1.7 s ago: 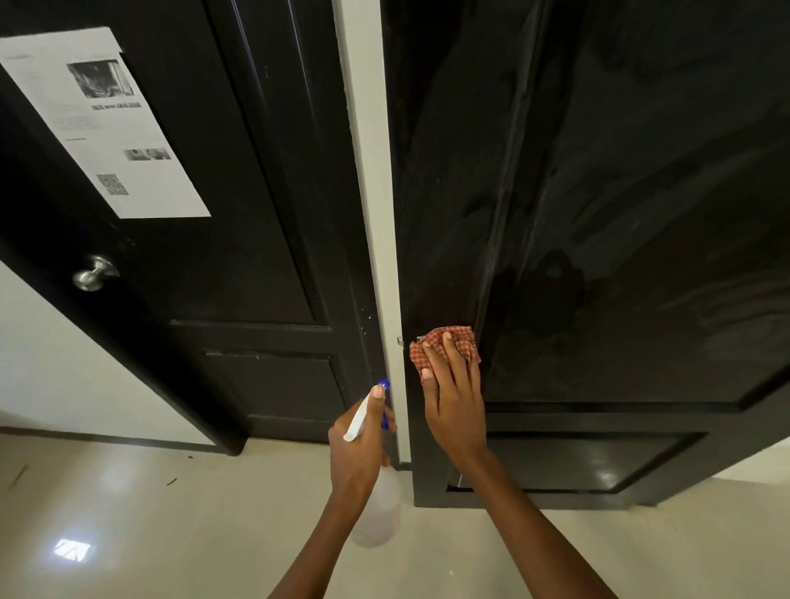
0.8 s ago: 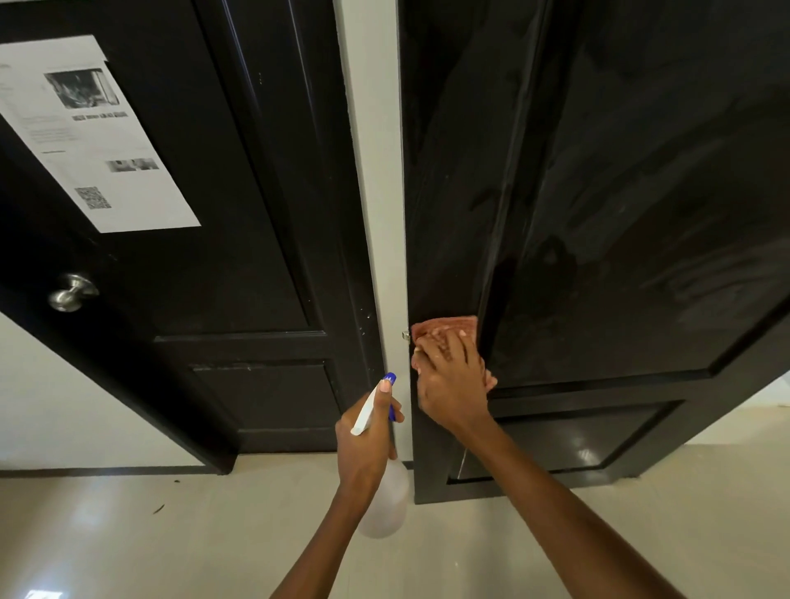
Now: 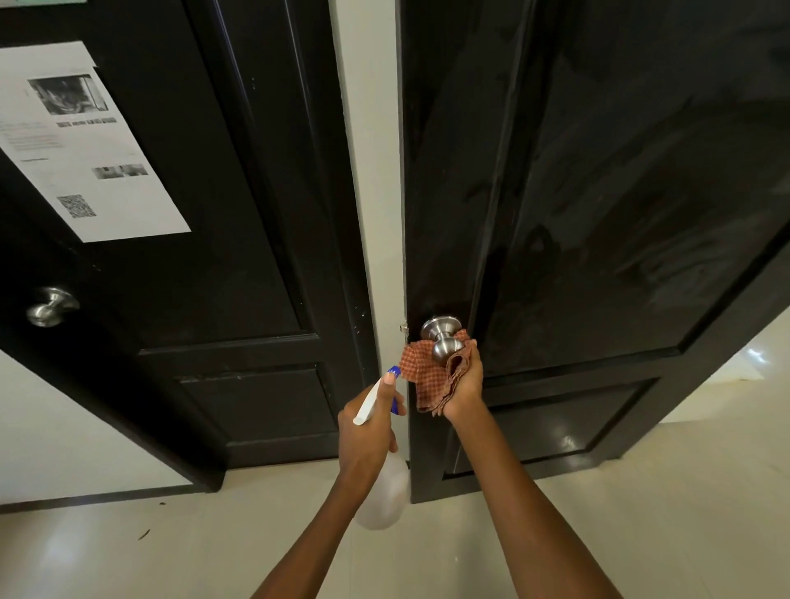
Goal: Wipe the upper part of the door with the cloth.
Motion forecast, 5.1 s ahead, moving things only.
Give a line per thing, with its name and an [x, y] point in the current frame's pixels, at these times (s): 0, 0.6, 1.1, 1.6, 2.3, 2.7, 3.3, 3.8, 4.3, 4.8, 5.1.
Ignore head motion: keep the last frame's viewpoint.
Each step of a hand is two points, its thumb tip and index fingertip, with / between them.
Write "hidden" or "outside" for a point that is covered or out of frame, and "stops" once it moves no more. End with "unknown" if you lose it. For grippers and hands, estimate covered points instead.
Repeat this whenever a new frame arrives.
white spray bottle with blue trigger: [383, 467] [385, 446] [380, 445] [379, 447] [380, 451] [386, 449] [407, 443] [417, 442] [420, 448] [412, 453] [417, 456]
red checkered cloth: [436, 373] [456, 336] [457, 338] [444, 363] [446, 371] [454, 374] [454, 375] [457, 373] [499, 371] [472, 373] [466, 376]
left hand: [384, 377]/[398, 403] [384, 361]/[400, 380] [376, 363]/[393, 382] [381, 367]/[399, 388] [381, 370]/[397, 392] [386, 368]/[401, 387] [406, 361]/[423, 386] [414, 362]/[426, 380] [413, 368]/[428, 388] [424, 364]/[434, 394] [422, 367]/[433, 396]
right hand: [469, 342]/[440, 344] [422, 373]/[423, 354] [423, 376]/[427, 358] [465, 344]/[443, 344] [456, 362]/[467, 343] [467, 362]/[467, 347] [454, 365]/[464, 342] [453, 364]/[463, 339] [510, 372]/[504, 357] [484, 367]/[478, 349] [479, 369]/[473, 352]

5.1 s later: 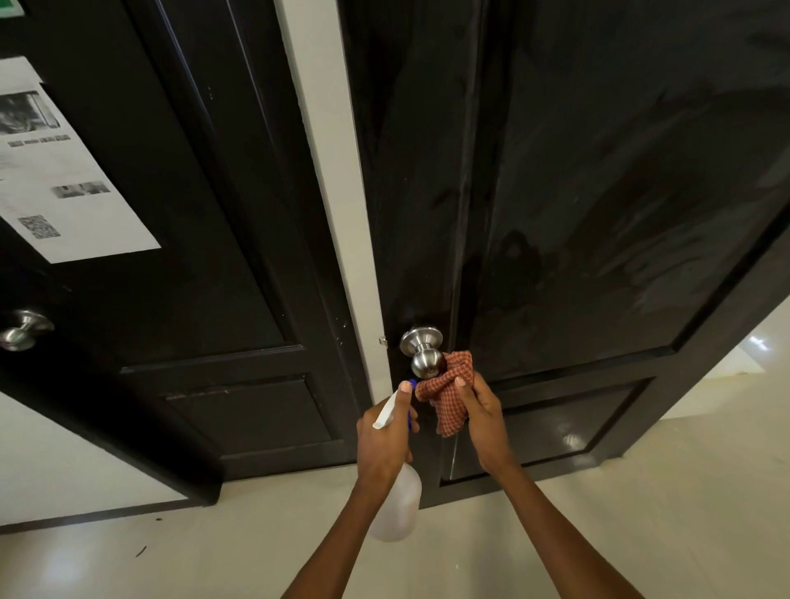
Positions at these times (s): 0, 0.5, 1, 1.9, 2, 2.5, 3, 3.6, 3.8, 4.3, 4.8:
white spray bottle with blue trigger: [395, 479] [389, 464] [385, 466] [374, 448] [370, 447] [365, 450] [355, 464] [347, 456] stops
red checkered cloth: [448, 390] [429, 356] [438, 380] [434, 340] [431, 338] [433, 340] [402, 392] [439, 326] [436, 337] [416, 333] [431, 337]
left hand: [399, 384]/[413, 414] [381, 385]/[386, 396] [380, 385]/[392, 400] [363, 366]/[373, 378] [360, 365]/[370, 380] [351, 365]/[368, 384] [342, 383]/[359, 396] [340, 372]/[359, 391] [345, 368]/[364, 388] [339, 369]/[359, 386] [340, 373]/[360, 390]
right hand: [461, 383]/[455, 364] [412, 374]/[408, 353] [456, 354]/[444, 358] [406, 373]/[403, 344] [410, 365]/[408, 337] [404, 367]/[401, 346] [429, 375]/[415, 370] [440, 334]/[439, 323] [400, 353]/[402, 335] [418, 348]/[419, 328] [402, 370]/[400, 347]

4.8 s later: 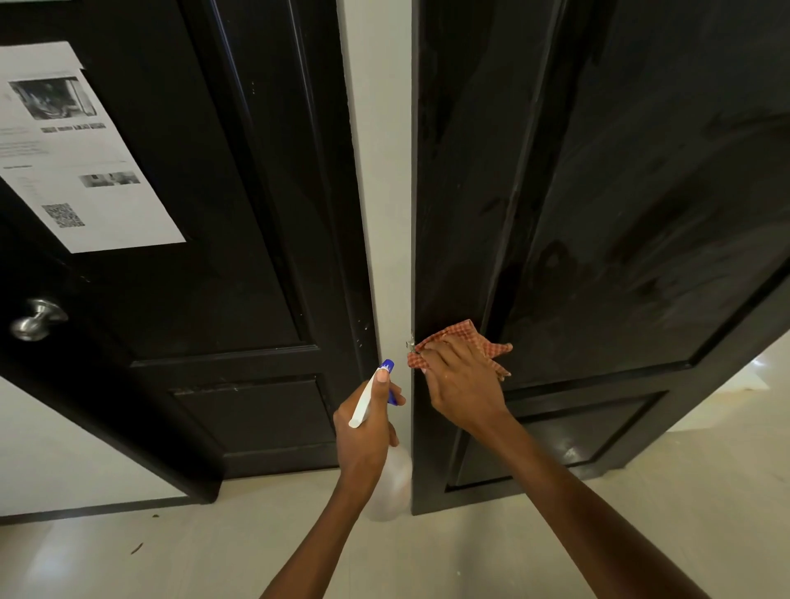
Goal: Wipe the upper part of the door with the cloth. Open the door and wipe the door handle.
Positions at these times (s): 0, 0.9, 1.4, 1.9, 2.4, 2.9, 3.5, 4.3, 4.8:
white spray bottle with blue trigger: [385, 461] [391, 463] [387, 481] [366, 491] [366, 486] [373, 521] outside outside outside
red checkered cloth: [460, 345] [457, 341] [440, 418] [485, 352] [454, 348] [454, 359] [574, 518] outside outside
dark paneled door with silver knob: [584, 232] [584, 232] [584, 232] [584, 232] [584, 232] [600, 235] [701, 297] outside outside
left hand: [379, 379]/[395, 396] [383, 384]/[399, 401] [382, 397]/[397, 416] [357, 406]/[375, 421] [362, 399]/[382, 416] [372, 432]/[389, 451] outside outside outside
right hand: [430, 377]/[429, 353] [461, 356]/[464, 338] [461, 385]/[451, 381] [492, 356]/[491, 344] [438, 383]/[445, 348] [442, 387]/[449, 355] [567, 565]/[573, 528] outside outside

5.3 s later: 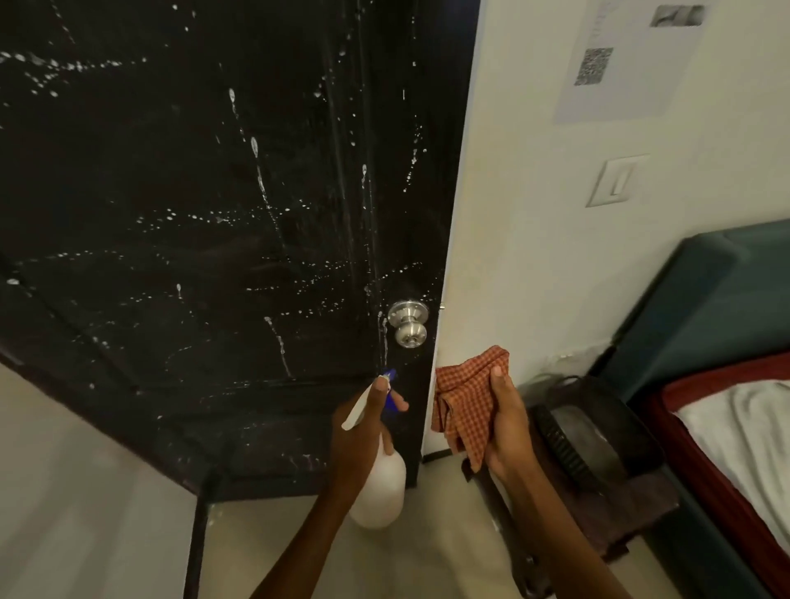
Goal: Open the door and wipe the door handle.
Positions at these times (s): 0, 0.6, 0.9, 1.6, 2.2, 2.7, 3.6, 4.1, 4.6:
white spray bottle with blue trigger: [378, 469] [376, 514] [394, 562] [375, 531] [343, 483] [320, 486] [307, 454] [312, 463] [300, 455]
red checkered cloth: [469, 400] [440, 440] [439, 476] [443, 439] [426, 407] [397, 410] [462, 369] [416, 402] [423, 402]
left hand: [381, 381]/[400, 404] [409, 407]/[409, 421] [412, 435]/[411, 429] [383, 402]/[395, 413] [346, 366]/[365, 379] [381, 392]/[381, 403] [344, 355]/[361, 383] [350, 360]/[364, 400] [353, 376]/[364, 392]
right hand: [489, 373]/[473, 372] [445, 416]/[437, 404] [455, 448]/[455, 421] [474, 421]/[471, 417] [460, 374]/[451, 364] [429, 378]/[399, 390] [474, 365]/[475, 356] [429, 383]/[425, 371] [434, 379]/[433, 376]

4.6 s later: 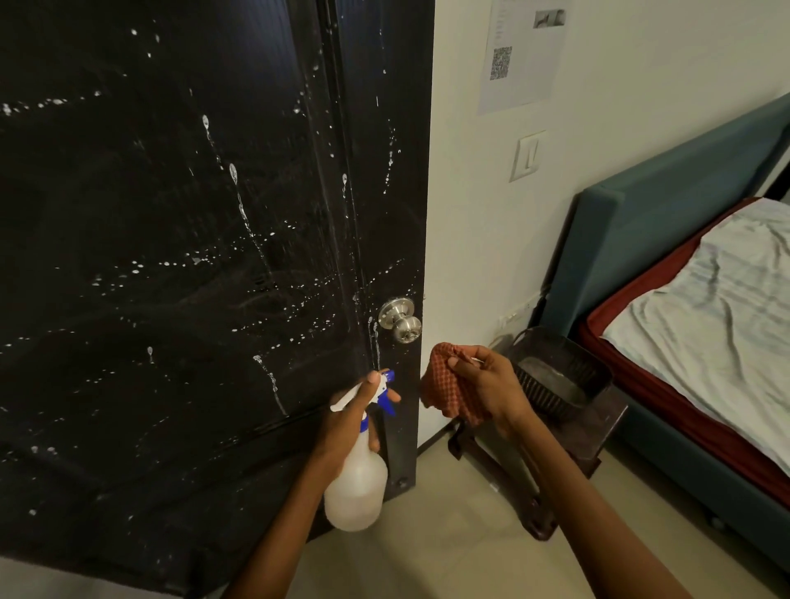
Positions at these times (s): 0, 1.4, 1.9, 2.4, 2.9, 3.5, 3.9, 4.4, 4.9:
white spray bottle with blue trigger: [357, 473] [357, 475] [392, 501] [366, 498] [378, 490] [368, 487] [361, 486] [392, 465] [454, 470]
red checkered cloth: [451, 383] [445, 381] [407, 376] [426, 405] [447, 403] [421, 425] [419, 421] [453, 349] [465, 392]
left hand: [384, 379]/[394, 392] [349, 359]/[365, 378] [384, 382]/[409, 404] [360, 390]/[391, 392] [392, 386]/[399, 393] [362, 377]/[396, 401] [364, 373]/[385, 394] [395, 359]/[405, 378] [429, 377]/[441, 426]
right hand: [455, 359]/[451, 357] [482, 347]/[484, 353] [420, 388]/[417, 363] [450, 369]/[432, 370] [461, 356]/[444, 351] [428, 414]/[407, 408] [426, 416]/[415, 408] [466, 357]/[459, 329] [469, 409]/[456, 390]

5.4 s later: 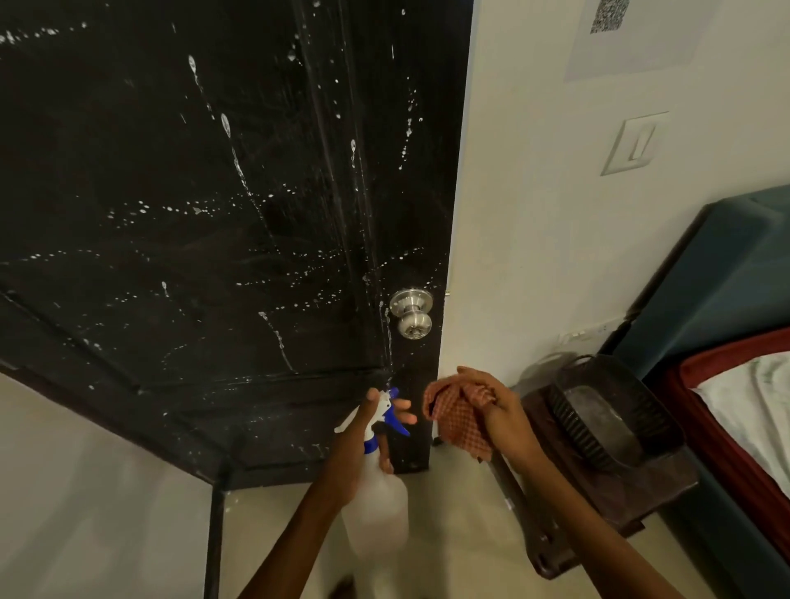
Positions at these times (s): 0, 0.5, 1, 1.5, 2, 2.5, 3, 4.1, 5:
white spray bottle with blue trigger: [375, 495] [370, 473] [370, 433] [361, 428] [361, 451] [365, 448] [346, 451] [343, 443] [339, 435]
red checkered cloth: [458, 414] [474, 374] [467, 340] [458, 333] [457, 337] [459, 341] [409, 315] [434, 315] [404, 295]
left hand: [382, 388]/[404, 410] [386, 367]/[405, 387] [374, 334]/[389, 364] [363, 328]/[378, 353] [373, 344]/[387, 373] [377, 343]/[390, 376] [348, 345]/[365, 376] [342, 340]/[361, 369] [333, 333]/[356, 360]
right hand: [467, 393]/[455, 387] [486, 379]/[486, 366] [468, 347]/[474, 336] [455, 340]/[464, 329] [457, 345]/[467, 335] [455, 351]/[464, 339] [392, 361]/[395, 315] [434, 317]/[431, 313] [385, 324]/[392, 297]

